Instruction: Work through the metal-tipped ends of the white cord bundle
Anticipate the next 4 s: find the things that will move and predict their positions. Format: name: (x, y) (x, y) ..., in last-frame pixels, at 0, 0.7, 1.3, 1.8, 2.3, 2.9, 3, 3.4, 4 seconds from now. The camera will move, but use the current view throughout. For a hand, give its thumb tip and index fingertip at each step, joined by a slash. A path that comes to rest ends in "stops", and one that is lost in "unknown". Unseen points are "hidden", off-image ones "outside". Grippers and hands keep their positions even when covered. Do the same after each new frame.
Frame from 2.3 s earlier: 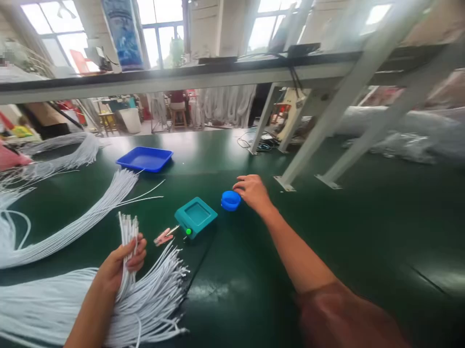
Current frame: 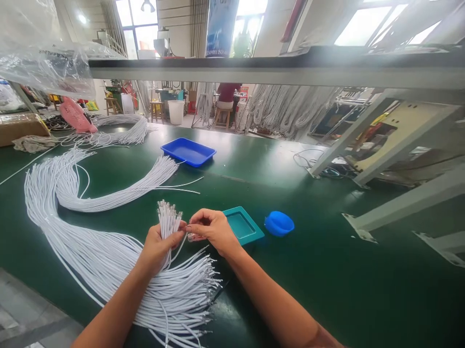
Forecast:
bunch of white metal-tipped cords: (169, 222) (164, 224) (178, 240) (171, 225) (170, 224) (177, 224) stops
left hand: (184, 231)/(184, 225) (183, 234)/(180, 232) (193, 260)/(192, 251) (188, 239)/(187, 239) (185, 236)/(186, 234) (191, 238)/(188, 232) (191, 240)/(188, 234) (191, 242)/(189, 236) (189, 239)/(187, 233)
right hand: (186, 227)/(192, 226) (189, 229)/(187, 226) (198, 250)/(200, 256) (197, 225)/(189, 235) (189, 235)/(189, 244) (204, 235)/(200, 235) (204, 235)/(201, 235) (205, 236)/(204, 238) (211, 223)/(209, 206)

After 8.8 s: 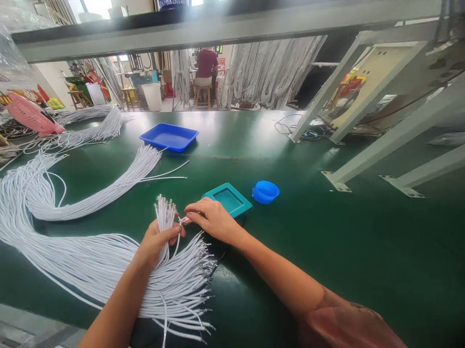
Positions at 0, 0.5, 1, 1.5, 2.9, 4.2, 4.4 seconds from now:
left hand: (182, 226)/(179, 216) (180, 229)/(178, 214) (182, 229)/(181, 218) (180, 226)/(178, 218) (177, 227)/(177, 223) (180, 228)/(176, 225) (177, 229)/(176, 228)
right hand: (188, 215)/(185, 217) (183, 221)/(181, 225) (188, 220)/(185, 221) (193, 217)/(193, 221) (200, 199)/(195, 188) (181, 221)/(182, 222) (180, 222)/(180, 223)

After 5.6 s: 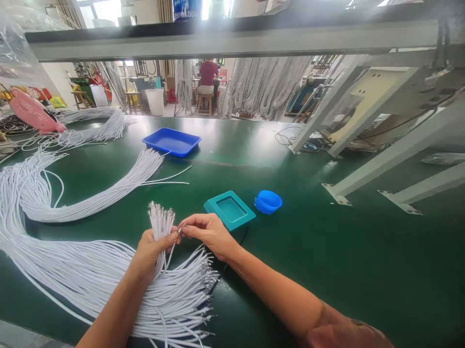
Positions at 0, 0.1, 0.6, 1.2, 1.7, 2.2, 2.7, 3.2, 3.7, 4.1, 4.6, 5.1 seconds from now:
left hand: (179, 233)/(178, 233) (179, 232)/(178, 233) (179, 232)/(179, 235) (182, 231)/(181, 223) (181, 234)/(178, 227) (182, 233)/(179, 227) (180, 232)/(181, 230) (180, 232)/(180, 232) (182, 236)/(180, 234) (177, 233)/(176, 232) (179, 237)/(178, 236) (179, 233)/(179, 237)
right hand: (182, 229)/(179, 228) (181, 227)/(180, 229) (184, 226)/(183, 235) (196, 224)/(194, 224) (191, 225)/(195, 229) (204, 208)/(202, 192) (198, 211)/(193, 207) (186, 225)/(186, 228) (185, 228)/(186, 229) (183, 229)/(181, 224) (180, 233)/(180, 232) (186, 228)/(185, 236)

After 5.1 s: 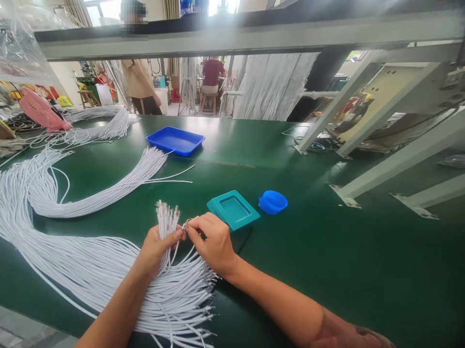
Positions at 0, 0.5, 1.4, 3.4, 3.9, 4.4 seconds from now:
left hand: (182, 231)/(182, 235) (184, 233)/(186, 223) (186, 235)/(185, 235) unknown
right hand: (189, 226)/(188, 234) (187, 226)/(185, 232) (196, 225)/(199, 229) (186, 225)/(186, 217) unknown

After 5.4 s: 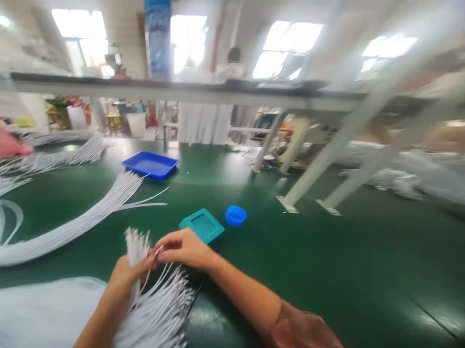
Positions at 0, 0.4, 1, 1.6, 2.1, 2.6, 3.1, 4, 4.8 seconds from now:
right hand: (157, 261)/(152, 254) (156, 257)/(158, 247) (157, 252)/(157, 258) (163, 251)/(160, 254) (163, 244)/(158, 253) (157, 251)/(157, 257) (159, 250)/(157, 256) (166, 251)/(169, 253) (179, 229)/(176, 213)

